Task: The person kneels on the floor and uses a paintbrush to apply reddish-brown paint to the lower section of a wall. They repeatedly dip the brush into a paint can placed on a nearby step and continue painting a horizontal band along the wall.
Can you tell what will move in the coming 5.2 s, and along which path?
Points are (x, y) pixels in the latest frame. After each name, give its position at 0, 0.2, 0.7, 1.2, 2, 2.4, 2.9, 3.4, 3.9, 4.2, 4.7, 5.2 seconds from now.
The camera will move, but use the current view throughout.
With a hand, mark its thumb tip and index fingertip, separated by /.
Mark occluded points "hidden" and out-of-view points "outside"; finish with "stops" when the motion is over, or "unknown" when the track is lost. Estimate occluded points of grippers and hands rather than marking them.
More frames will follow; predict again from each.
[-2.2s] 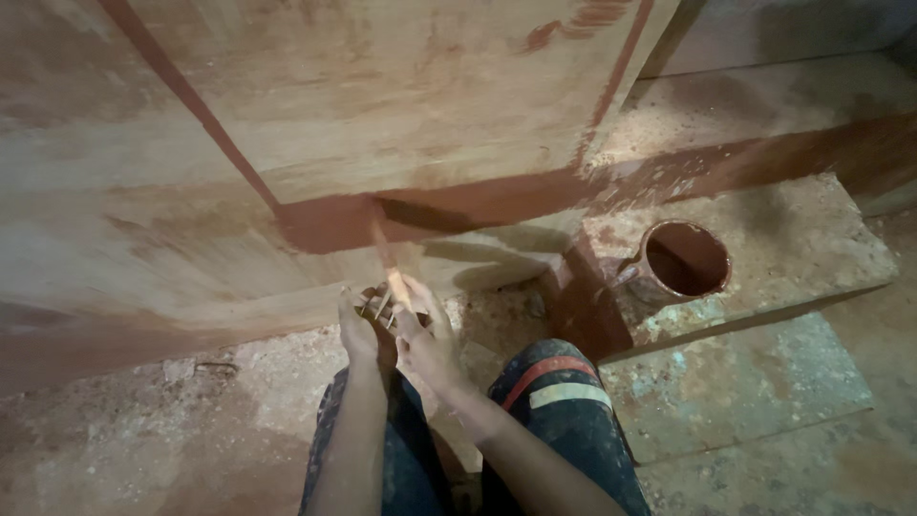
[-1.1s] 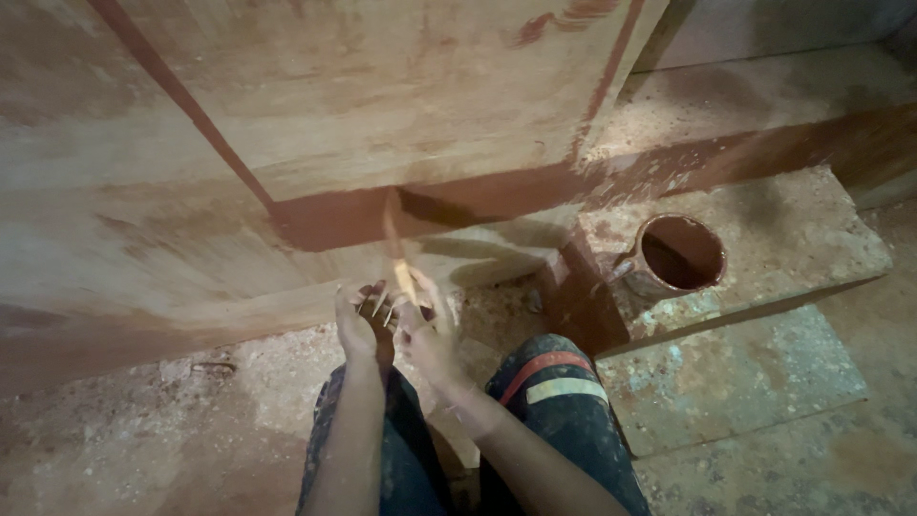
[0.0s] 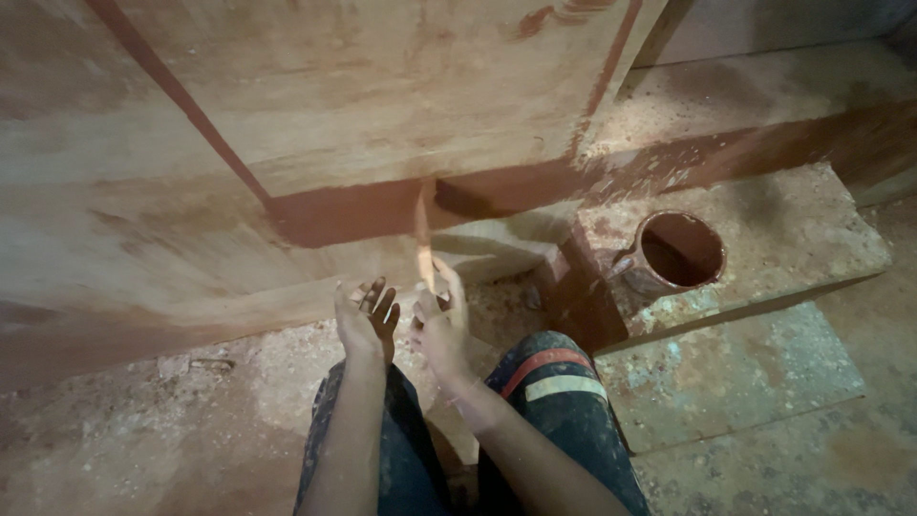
wooden-handled paintbrush: (424, 248) (404, 256) (436, 243) (438, 243) (466, 240) (433, 245) (414, 250) (488, 233) (430, 246) (423, 246) (501, 230) (442, 244)
left hand: (338, 287)/(366, 286) (340, 289)/(368, 285) (339, 288)/(367, 288) (339, 287)/(368, 286) (340, 290)/(369, 288) (341, 287)/(369, 288) (341, 290)/(369, 291) (343, 286)/(373, 285) (347, 284)/(375, 287) (345, 286)/(373, 289) (354, 280)/(381, 284) (365, 274)/(386, 275)
right hand: (420, 290)/(429, 261) (404, 294)/(409, 268) (438, 282)/(443, 255) (433, 283)/(444, 257) (460, 273)/(467, 255) (434, 285)/(441, 262) (424, 287)/(429, 263) (476, 269)/(486, 251) (434, 287)/(437, 260) (434, 289)/(438, 258) (500, 268)/(506, 246) (454, 287)/(454, 260)

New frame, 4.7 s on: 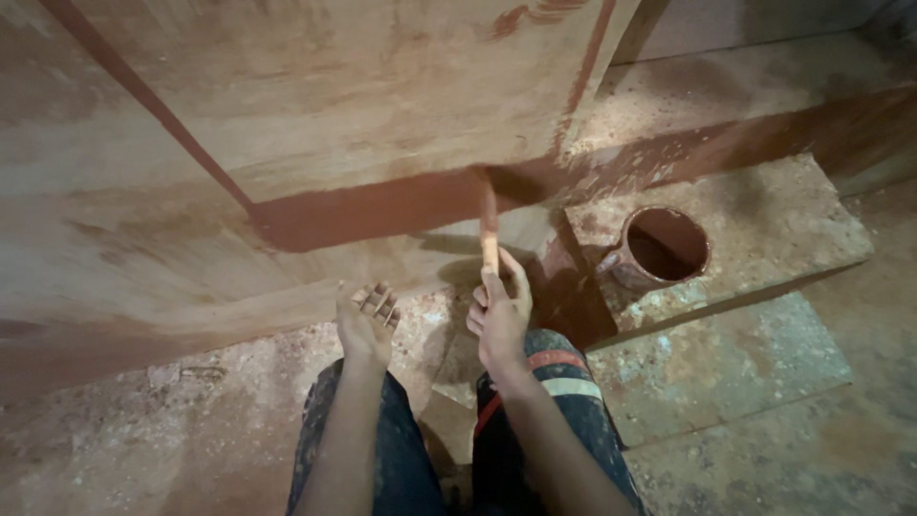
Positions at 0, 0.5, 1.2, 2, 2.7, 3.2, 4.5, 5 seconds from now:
wooden-handled paintbrush: (489, 234) (430, 249) (497, 233) (483, 233) (409, 258) (507, 230) (508, 226) (492, 234)
left hand: (343, 287)/(370, 290) (354, 281)/(375, 281) (363, 279)/(372, 276) (350, 285)/(370, 282) stops
right hand: (488, 272)/(494, 250) (442, 292)/(442, 265) (495, 265)/(501, 247) (491, 268)/(492, 244) (417, 299)/(423, 270) (504, 264)/(511, 246) (500, 264)/(515, 242) (481, 265)/(497, 246)

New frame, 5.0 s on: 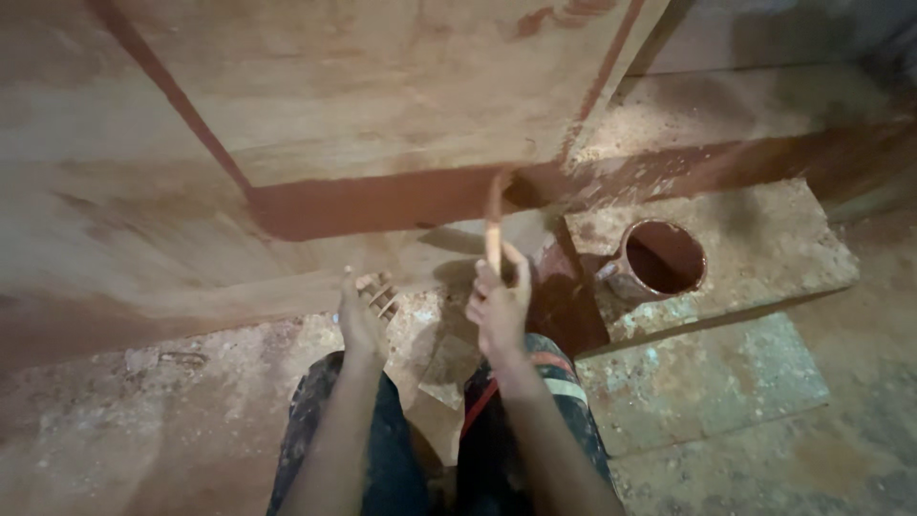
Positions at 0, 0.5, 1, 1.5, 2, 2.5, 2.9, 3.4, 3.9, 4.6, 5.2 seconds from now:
wooden-handled paintbrush: (493, 231) (417, 247) (572, 219) (401, 260) (597, 218) (407, 260) (591, 217) (415, 255) (515, 222) (572, 229) (498, 224)
left hand: (347, 275)/(372, 281) (343, 274)/(371, 278) (348, 271)/(374, 276) (370, 277)/(389, 284) (370, 275)/(389, 282) (376, 280)/(388, 287) (374, 278)/(393, 284) (353, 276)/(387, 283) (345, 278)/(384, 282) stops
right hand: (480, 262)/(497, 243) (428, 295)/(432, 263) (544, 250)/(568, 236) (422, 301)/(417, 266) (571, 245)/(592, 228) (427, 296)/(422, 261) (565, 245)/(587, 223) (434, 292)/(432, 257) (502, 252)/(511, 230) (556, 249)/(568, 235) (500, 257)/(514, 231)

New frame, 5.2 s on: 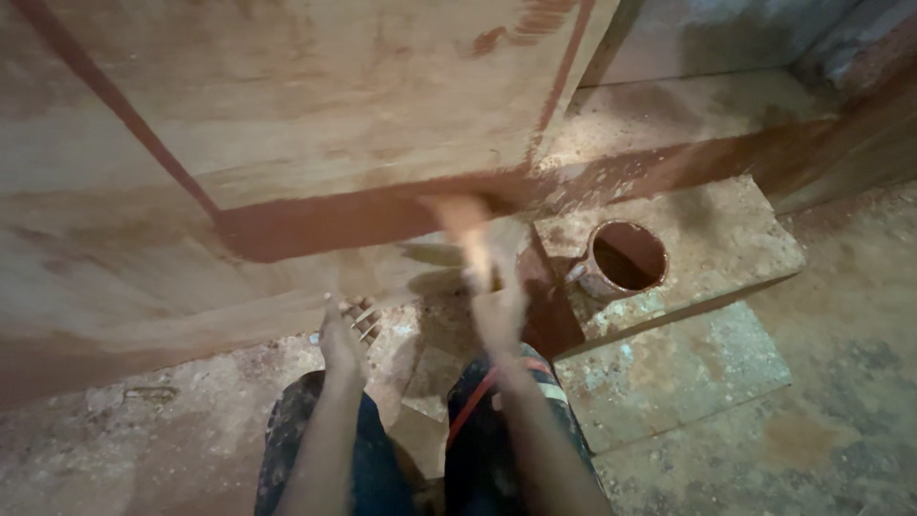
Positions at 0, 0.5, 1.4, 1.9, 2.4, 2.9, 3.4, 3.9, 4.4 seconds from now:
wooden-handled paintbrush: (470, 236) (446, 242) (390, 284) (483, 228) (565, 231) (402, 257) (373, 266) (514, 239) (513, 238)
left hand: (326, 298)/(355, 302) (336, 294)/(362, 301) (355, 304)/(363, 303) (361, 302)/(368, 303) (362, 302)/(370, 302) (360, 304)/(367, 305) (362, 301)/(370, 304) (363, 301)/(369, 304) (338, 303)/(345, 303)
right hand: (473, 268)/(486, 242) (450, 278)/(458, 252) (433, 305)/(433, 278) (481, 271)/(497, 247) (536, 255)/(564, 239) (415, 299)/(425, 269) (392, 299)/(398, 272) (492, 268)/(513, 251) (487, 274)/(514, 261)

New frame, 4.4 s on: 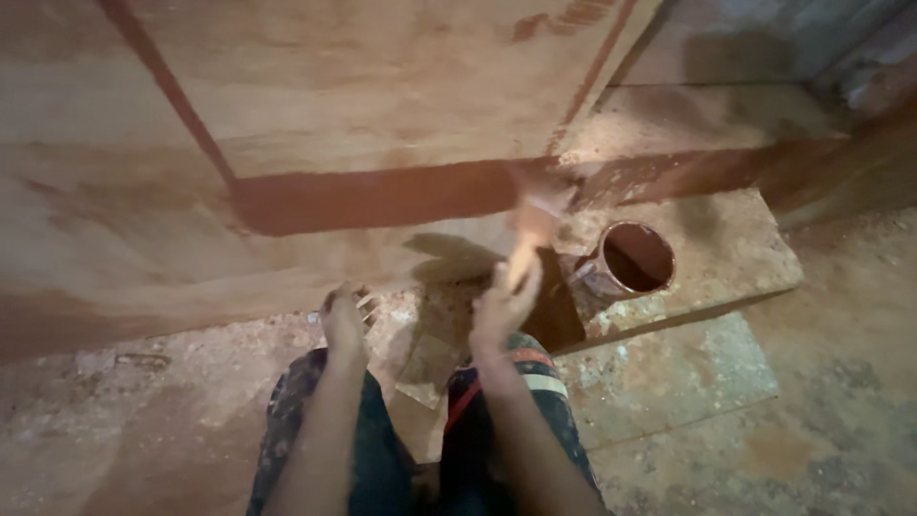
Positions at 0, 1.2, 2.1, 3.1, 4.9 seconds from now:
wooden-handled paintbrush: (530, 236) (458, 238) (395, 271) (648, 268) (537, 225)
left hand: (348, 285)/(354, 286) (357, 285)/(360, 288) (337, 288)/(349, 289) (497, 313)/(504, 316) (293, 277)/(313, 275)
right hand: (501, 270)/(527, 260) (456, 271)/(459, 256) (422, 307)/(421, 277) (657, 274)/(670, 272) (567, 290)/(557, 272)

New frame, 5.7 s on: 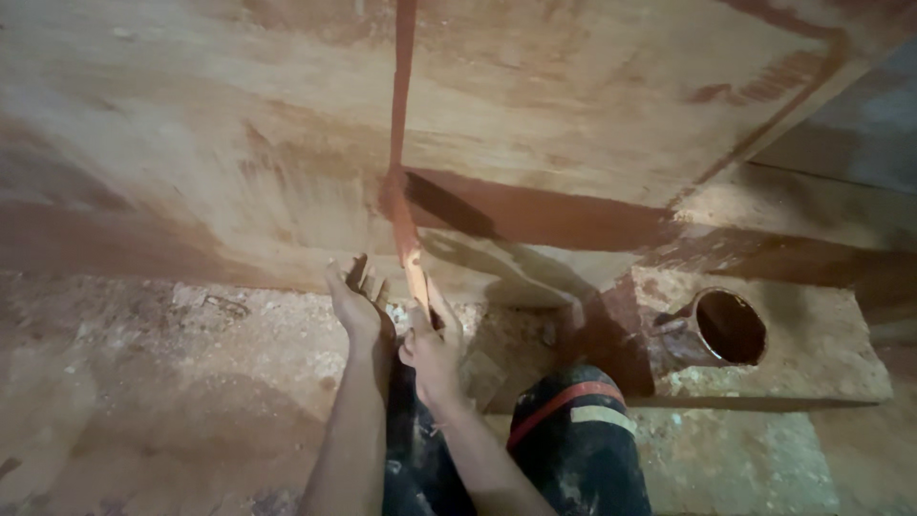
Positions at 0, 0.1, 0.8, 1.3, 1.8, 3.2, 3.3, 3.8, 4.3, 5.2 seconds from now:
wooden-handled paintbrush: (408, 249) (408, 249) (422, 244) (418, 249) (419, 247) (419, 244) (415, 244) (419, 245) (448, 249) (446, 246)
left hand: (330, 269)/(341, 261) (332, 269)/(342, 259) (340, 266)/(356, 255) (338, 269)/(351, 260) (343, 270)/(357, 262) (341, 274)/(354, 266) (341, 275)/(354, 268) (333, 277)/(352, 271) (336, 275)/(355, 269) (349, 270)/(374, 266)
right hand: (410, 306)/(417, 277) (413, 304)/(418, 276) (424, 298)/(432, 269) (423, 302)/(430, 275) (425, 299)/(431, 271) (410, 295)/(419, 266) (408, 292)/(417, 264) (417, 298)/(426, 269) (431, 305)/(446, 276) (440, 297)/(450, 272)

